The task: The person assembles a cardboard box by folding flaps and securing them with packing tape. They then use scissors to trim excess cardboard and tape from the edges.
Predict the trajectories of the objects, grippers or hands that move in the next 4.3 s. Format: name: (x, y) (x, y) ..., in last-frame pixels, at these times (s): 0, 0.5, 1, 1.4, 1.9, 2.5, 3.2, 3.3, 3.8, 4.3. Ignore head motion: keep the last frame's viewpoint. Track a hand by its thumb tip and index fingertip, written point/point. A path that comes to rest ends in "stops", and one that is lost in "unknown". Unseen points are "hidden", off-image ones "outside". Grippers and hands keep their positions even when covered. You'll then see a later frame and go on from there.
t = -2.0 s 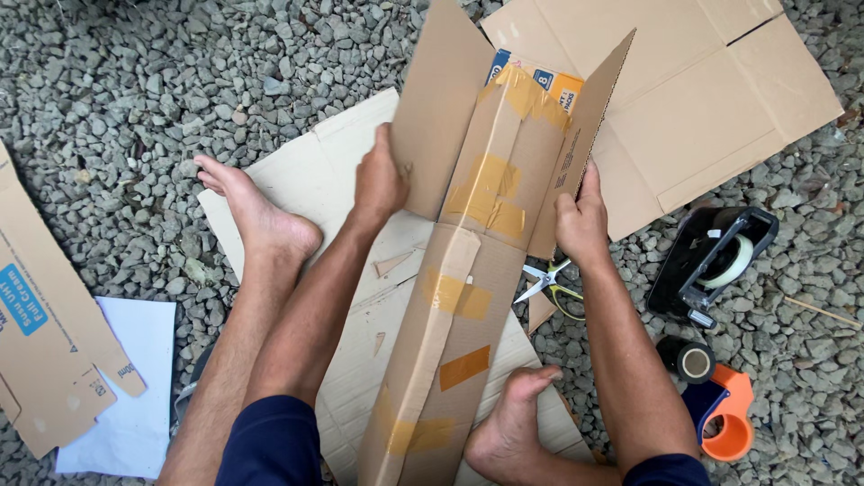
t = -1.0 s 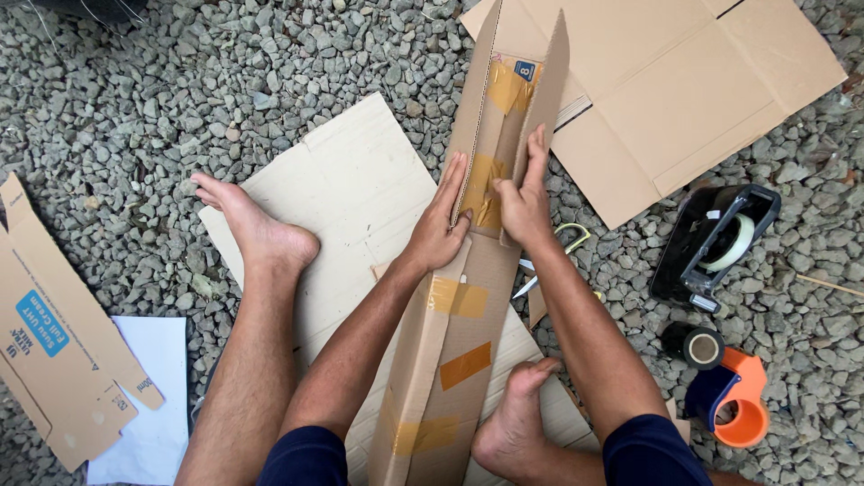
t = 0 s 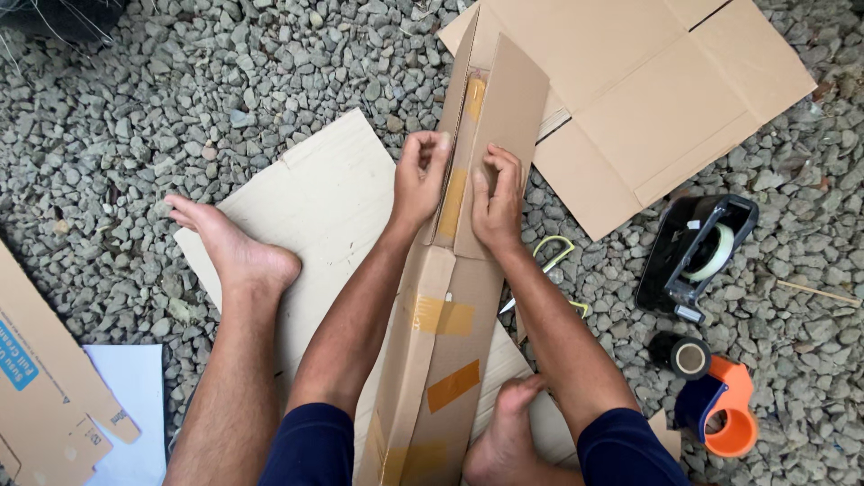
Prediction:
long taped cardboard box: (456, 273) (461, 257) (468, 275) (471, 310) (491, 327) (502, 286) (520, 285) (517, 286) (520, 285) (523, 291)
yellow-handled scissors: (551, 270) (551, 270) (551, 270) (551, 270) (546, 302) (620, 236) (514, 139) (511, 141) (506, 142) (499, 182)
left hand: (447, 136)/(445, 130) (472, 150)/(456, 108) (478, 201)/(455, 126) (480, 246)/(459, 175) (490, 258)/(469, 188) (495, 234)/(483, 164) (509, 241)/(500, 161) (506, 241)/(494, 164) (509, 241)/(497, 165) (511, 245)/(501, 170)
right hand: (478, 171)/(488, 154) (477, 158)/(486, 128) (494, 181)/(493, 158) (493, 252)/(502, 218) (564, 351)/(589, 331) (649, 270)/(663, 263) (551, 156)/(560, 162) (547, 160)/(553, 165) (545, 160)/(555, 166) (539, 206)/(548, 211)

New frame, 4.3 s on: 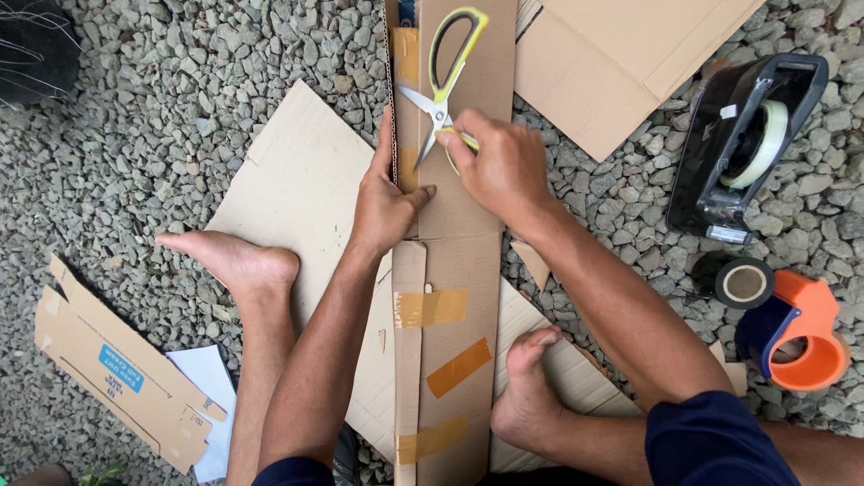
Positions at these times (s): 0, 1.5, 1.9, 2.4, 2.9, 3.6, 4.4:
long taped cardboard box: (452, 240) (455, 252) (452, 246) (458, 240) (454, 251) (453, 260) (457, 268)
yellow-handled scissors: (444, 108) (444, 125) (445, 129) (447, 130) (441, 158) (447, 192) (442, 218)
left hand: (432, 189)/(385, 104) (412, 131)/(390, 29) (434, 80)/(382, 116) (426, 74)/(391, 95) (431, 103)/(383, 114) (445, 156)/(394, 135) (441, 173)/(395, 170)
right hand: (440, 136)/(458, 138) (446, 165)/(461, 160) (444, 160)/(460, 158) (444, 161)/(466, 162) (441, 196)/(462, 199) (447, 235)/(469, 240) (444, 270)/(464, 275)

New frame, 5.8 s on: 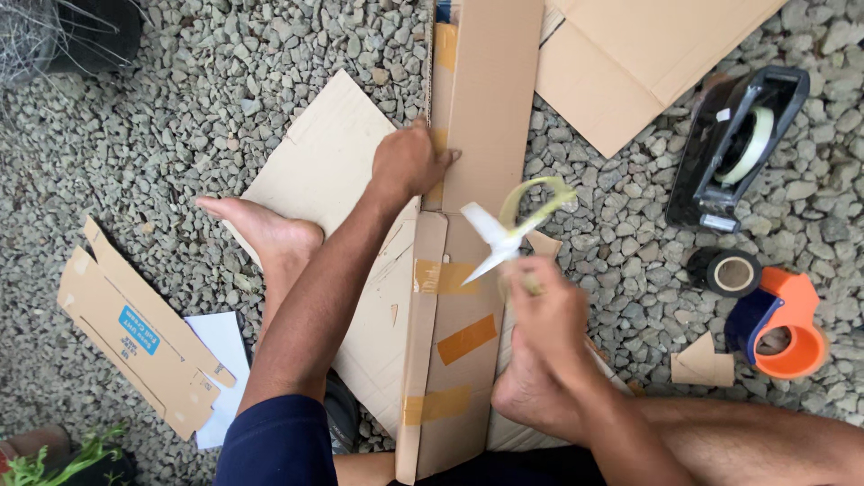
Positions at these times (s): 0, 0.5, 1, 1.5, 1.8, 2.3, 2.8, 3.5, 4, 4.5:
long taped cardboard box: (463, 219) (456, 206) (451, 198) (451, 196) (450, 205) (454, 213) (454, 221) (457, 228) (461, 219) (496, 298)
yellow-handled scissors: (513, 240) (619, 210) stops
left hand: (460, 152)/(419, 117) (450, 140)/(409, 68) (412, 88)/(418, 57) (431, 88)/(423, 48) (446, 92)/(428, 44) (430, 103)/(415, 69) (440, 137)/(413, 92) (442, 146)/(410, 114) (451, 147)/(418, 105) (547, 186)/(518, 85)
right hand: (510, 272)/(520, 270) (521, 167)/(542, 140) (450, 126)/(457, 83) (449, 126)/(453, 85) (450, 128)/(451, 90) (445, 136)/(446, 97) (444, 142)/(442, 112) (470, 176)/(498, 180) (476, 168)/(513, 168) (549, 243)/(538, 201)

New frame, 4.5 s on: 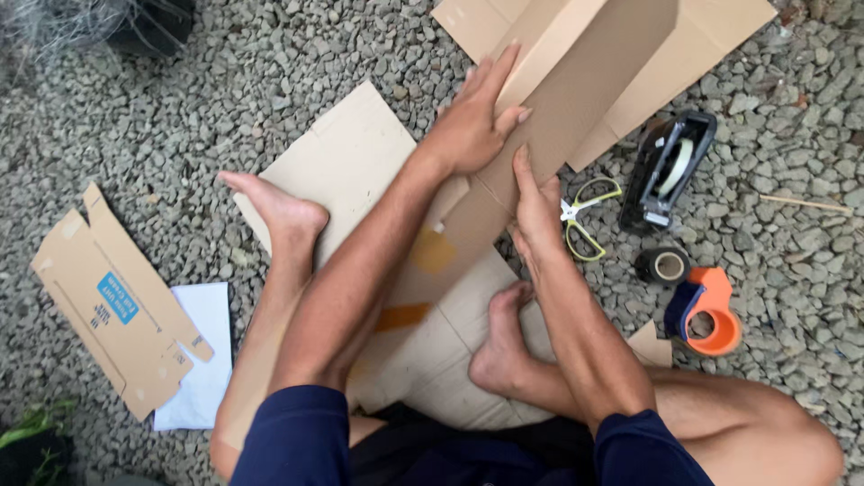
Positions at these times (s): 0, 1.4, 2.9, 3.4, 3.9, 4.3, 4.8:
long taped cardboard box: (483, 203) (375, 360) (381, 372) (373, 369) (367, 375) (365, 371) (364, 363)
left hand: (524, 113)/(511, 48) (432, 318)/(440, 272) (478, 290)/(477, 249) (480, 311)/(492, 270) (480, 315)/(489, 270) (484, 314)/(493, 267) (476, 314)/(498, 263)
right hand: (523, 151)/(517, 141) (430, 339)/(429, 362) (493, 314)/(482, 273) (550, 280)/(581, 266) (506, 334)/(499, 282) (511, 300)/(512, 277) (564, 267)/(596, 239)

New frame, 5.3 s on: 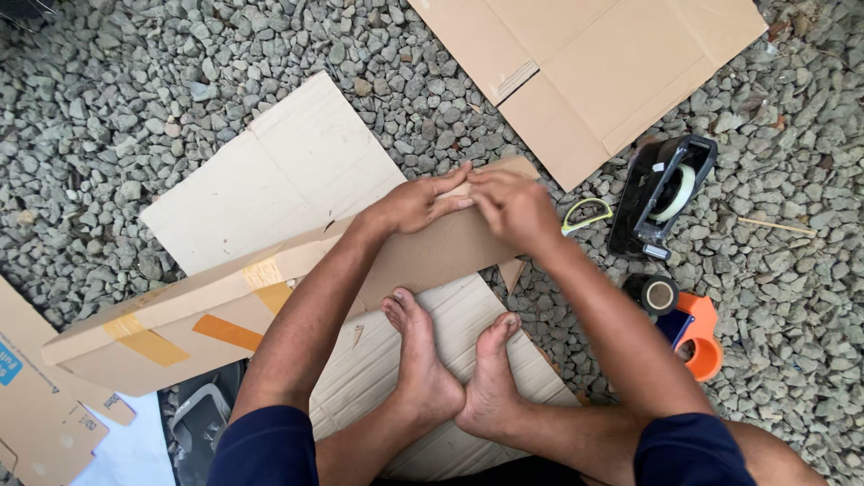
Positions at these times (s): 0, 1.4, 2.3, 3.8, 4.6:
yellow-handled scissors: (578, 223) (578, 223) (578, 223) (573, 241) (546, 233)
left hand: (468, 205)/(474, 166) (463, 212)/(471, 172) (405, 225)/(417, 186) (486, 213)/(491, 171) (485, 202)/(490, 174)
right hand: (476, 194)/(474, 179) (486, 197)/(481, 171) (505, 183)/(500, 155) (551, 259)/(572, 258) (508, 237)/(512, 236)

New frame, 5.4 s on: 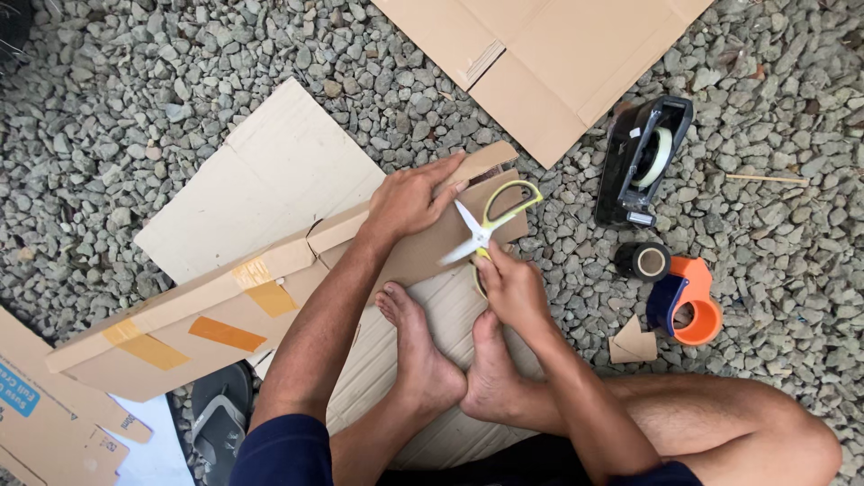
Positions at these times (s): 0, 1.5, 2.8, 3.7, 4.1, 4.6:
long taped cardboard box: (317, 267) (336, 259) (342, 255) stops
yellow-handled scissors: (489, 235) (552, 220) stops
left hand: (461, 188)/(461, 153) (477, 202)/(456, 132) (362, 220)/(367, 193) (367, 220)/(374, 191) (334, 239)/(330, 203) (337, 241)/(335, 193)
right hand: (481, 261)/(483, 246) (468, 178)/(473, 146) (409, 197)/(413, 172) (408, 200)/(408, 174) stops

